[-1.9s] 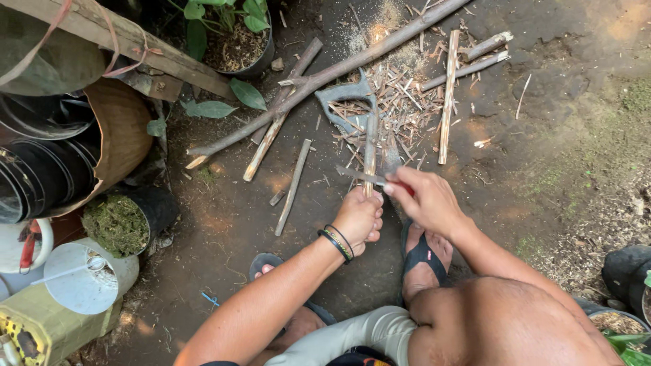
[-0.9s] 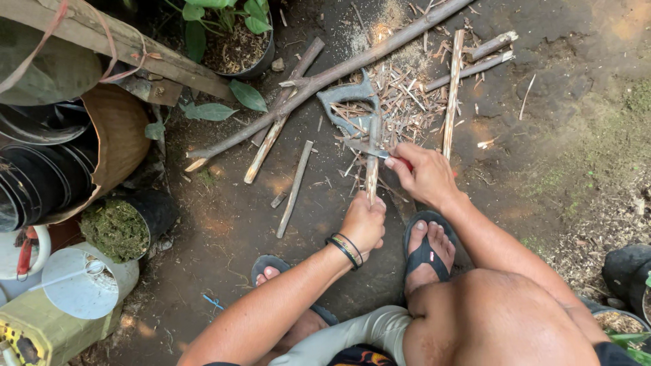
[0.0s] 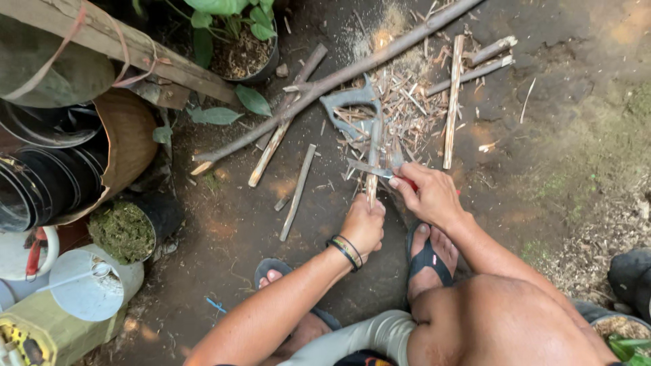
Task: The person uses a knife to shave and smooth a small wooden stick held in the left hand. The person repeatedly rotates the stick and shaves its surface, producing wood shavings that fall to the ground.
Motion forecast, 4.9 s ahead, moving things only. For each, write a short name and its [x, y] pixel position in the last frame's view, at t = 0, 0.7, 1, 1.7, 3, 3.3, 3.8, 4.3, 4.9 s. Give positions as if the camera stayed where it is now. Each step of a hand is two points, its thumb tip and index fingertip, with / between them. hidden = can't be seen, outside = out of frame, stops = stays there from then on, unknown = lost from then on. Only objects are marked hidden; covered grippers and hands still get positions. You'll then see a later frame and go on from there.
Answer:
red-handled knife: [386, 174] [389, 162] [386, 193] [383, 164] [385, 189] [382, 164] [386, 163] [385, 180] [383, 178]
right hand: [391, 180]/[396, 175] [397, 165]/[400, 172] [397, 199]/[401, 193] [390, 173]/[395, 170] [392, 196]/[396, 189] [388, 171]/[396, 170] [393, 162]/[396, 170] [392, 185]/[397, 182] [390, 183]/[394, 180]

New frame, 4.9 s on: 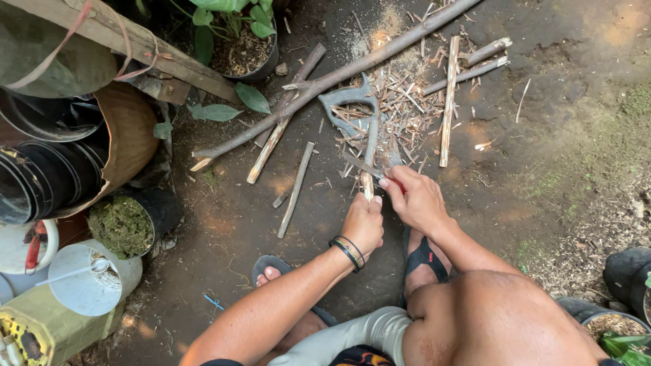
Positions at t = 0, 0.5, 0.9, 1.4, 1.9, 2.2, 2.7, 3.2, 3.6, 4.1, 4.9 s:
red-handled knife: [377, 175] [388, 158] [386, 183] [378, 158] [378, 136] [380, 135] [423, 139] [389, 188] [383, 185] [381, 159] [385, 145]
right hand: [384, 180]/[388, 178] [393, 163]/[400, 167] [389, 188]/[396, 187] [384, 165]/[391, 164] [383, 140]/[392, 140] [388, 135]/[394, 134] [425, 142]/[427, 149] [398, 196]/[402, 187] [390, 193]/[394, 187] [387, 165]/[392, 162] [389, 148]/[397, 148]

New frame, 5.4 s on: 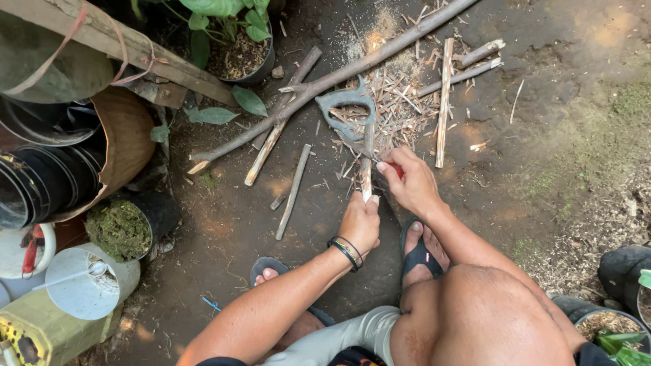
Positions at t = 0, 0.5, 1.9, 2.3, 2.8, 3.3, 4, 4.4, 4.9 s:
red-handled knife: [376, 161] [375, 146] [385, 155] [384, 153] [383, 149] [381, 135] [380, 130] [392, 148] [382, 123]
right hand: [382, 165]/[389, 163] [383, 152]/[392, 153] [390, 155]/[400, 158] [387, 152]/[396, 155] [387, 155]/[393, 154] [387, 142]/[396, 143] [386, 135]/[392, 136] [398, 151]/[404, 153] [386, 131]/[394, 136]

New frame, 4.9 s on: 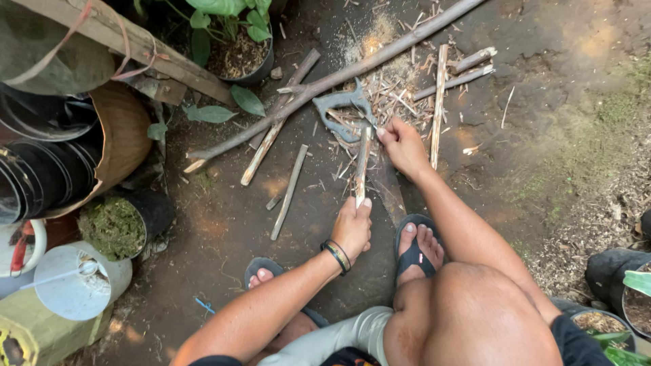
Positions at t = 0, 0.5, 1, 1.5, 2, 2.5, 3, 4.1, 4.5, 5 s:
red-handled knife: [375, 126] [383, 191] [376, 182] [373, 152] [373, 171] [372, 144] [373, 128] [376, 186] [372, 173] [375, 178]
right hand: [379, 134]/[387, 139] [390, 197]/[393, 192] [382, 188]/[387, 186] [377, 163]/[383, 164] [377, 176]/[383, 174] [377, 150]/[385, 151] [378, 131]/[388, 136] [381, 192]/[387, 189] [376, 179]/[381, 176] [380, 185]/[387, 185]

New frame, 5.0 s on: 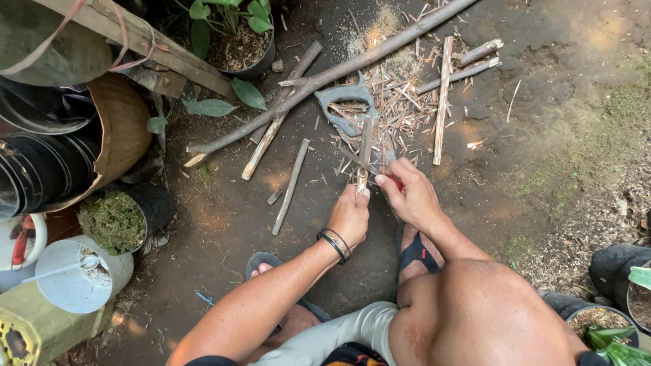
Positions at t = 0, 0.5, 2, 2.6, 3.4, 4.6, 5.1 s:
red-handled knife: [373, 172] [370, 152] [369, 119] [383, 171] [373, 164] [371, 144] [376, 156]
right hand: [379, 180]/[386, 179] [375, 159]/[384, 159] [373, 126]/[381, 128] [389, 176]/[394, 177] [377, 173]/[381, 170] [379, 149]/[386, 153] [384, 164]/[392, 168]

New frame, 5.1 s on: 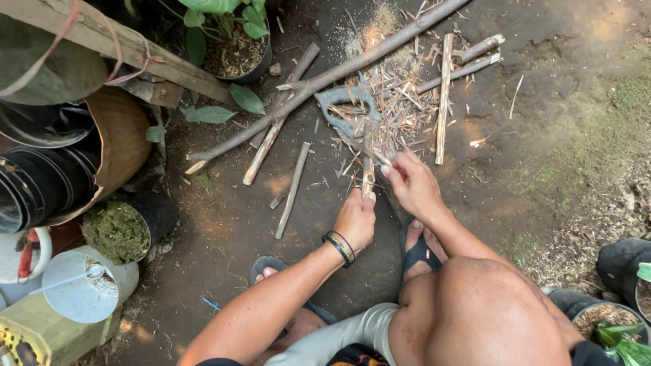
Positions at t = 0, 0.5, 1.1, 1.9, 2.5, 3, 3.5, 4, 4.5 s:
red-handled knife: [378, 160] [381, 157] [379, 153] [392, 152] [386, 182] [377, 155] [372, 138] [375, 122] [390, 182]
right hand: [386, 168]/[395, 171] [387, 162]/[396, 164] [382, 161]/[392, 162] [394, 158]/[400, 161] [393, 189]/[398, 184] [382, 164]/[389, 164] [378, 146]/[385, 145] [376, 128]/[386, 136] [397, 189]/[405, 186]

